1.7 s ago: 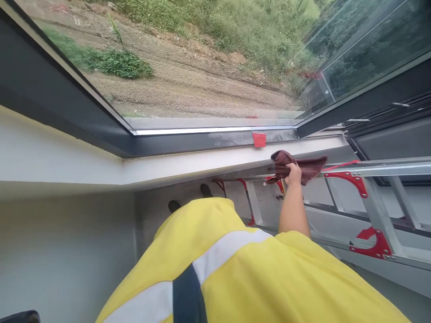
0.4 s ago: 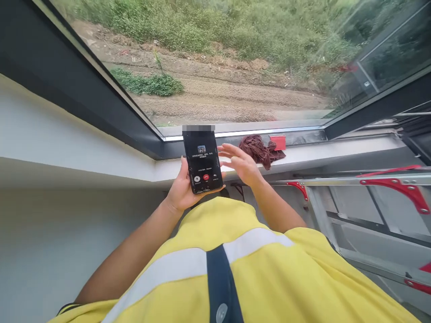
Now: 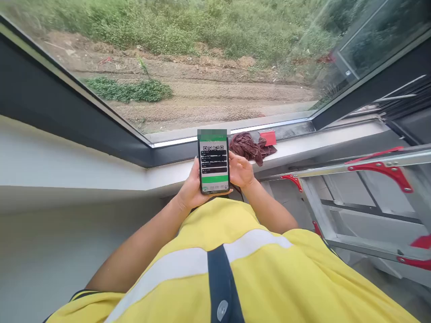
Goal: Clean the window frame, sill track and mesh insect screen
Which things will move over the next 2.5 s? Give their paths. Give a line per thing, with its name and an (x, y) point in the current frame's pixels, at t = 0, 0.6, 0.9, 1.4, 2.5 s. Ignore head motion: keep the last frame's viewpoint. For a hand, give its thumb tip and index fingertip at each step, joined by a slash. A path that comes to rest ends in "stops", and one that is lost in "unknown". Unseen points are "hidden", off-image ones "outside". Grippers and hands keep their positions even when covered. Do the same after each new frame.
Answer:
maroon cloth: (251, 148) (251, 148) (251, 148) (251, 148) (231, 149)
black smartphone: (213, 162) (259, 172) (269, 212) (254, 214) hidden
left hand: (198, 158)/(224, 161) (239, 173)/(252, 185) (242, 215)/(237, 213) (250, 223)/(240, 229) (216, 147)/(217, 147)

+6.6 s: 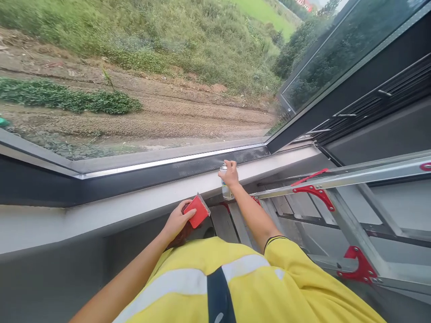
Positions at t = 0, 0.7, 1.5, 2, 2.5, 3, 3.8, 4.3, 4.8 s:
maroon cloth: (170, 251) (195, 229) (207, 218) (212, 213) (223, 205) (204, 203) (169, 195) (208, 181) (210, 180)
red scraper: (197, 211) (209, 207) (215, 200) (218, 197) (217, 188) (170, 189) (156, 209) (189, 195) (191, 189)
aerosol spray can: (226, 181) (256, 177) hidden outside hidden hidden hidden hidden hidden
left hand: (198, 209)/(194, 204) (211, 205)/(204, 201) unknown
right hand: (220, 173)/(224, 162) (253, 166)/(257, 158) unknown

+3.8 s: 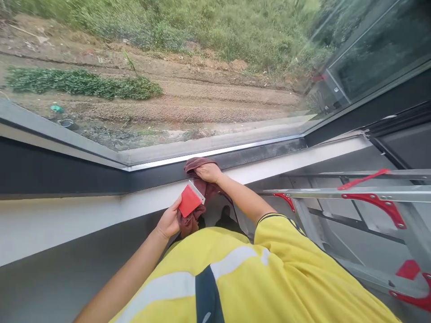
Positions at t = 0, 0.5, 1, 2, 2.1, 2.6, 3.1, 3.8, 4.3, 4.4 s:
maroon cloth: (200, 187) (237, 175) (239, 173) (273, 161) (268, 165) (258, 166) (269, 162) (262, 165) (274, 163) (272, 162)
red scraper: (191, 199) (220, 188) (222, 183) (249, 174) (245, 175) (235, 166) (243, 171) (248, 167) (256, 167) (252, 166)
left hand: (184, 198)/(195, 197) (214, 182)/(220, 184) (218, 178)/(221, 181) (248, 168)/(247, 173) (242, 168)/(243, 171) (232, 168)/(240, 170) (250, 177)/(243, 175) (254, 174)/(248, 171) (260, 174)/(252, 170) (259, 173)/(250, 170)
right hand: (197, 173)/(192, 173) (237, 161)/(234, 162) (239, 162)/(235, 160) (292, 142)/(290, 145) (279, 146)/(277, 149) (284, 146)/(281, 147) (289, 147)/(286, 148) (267, 152)/(266, 154) (291, 148)/(286, 150) (293, 150)/(289, 151)

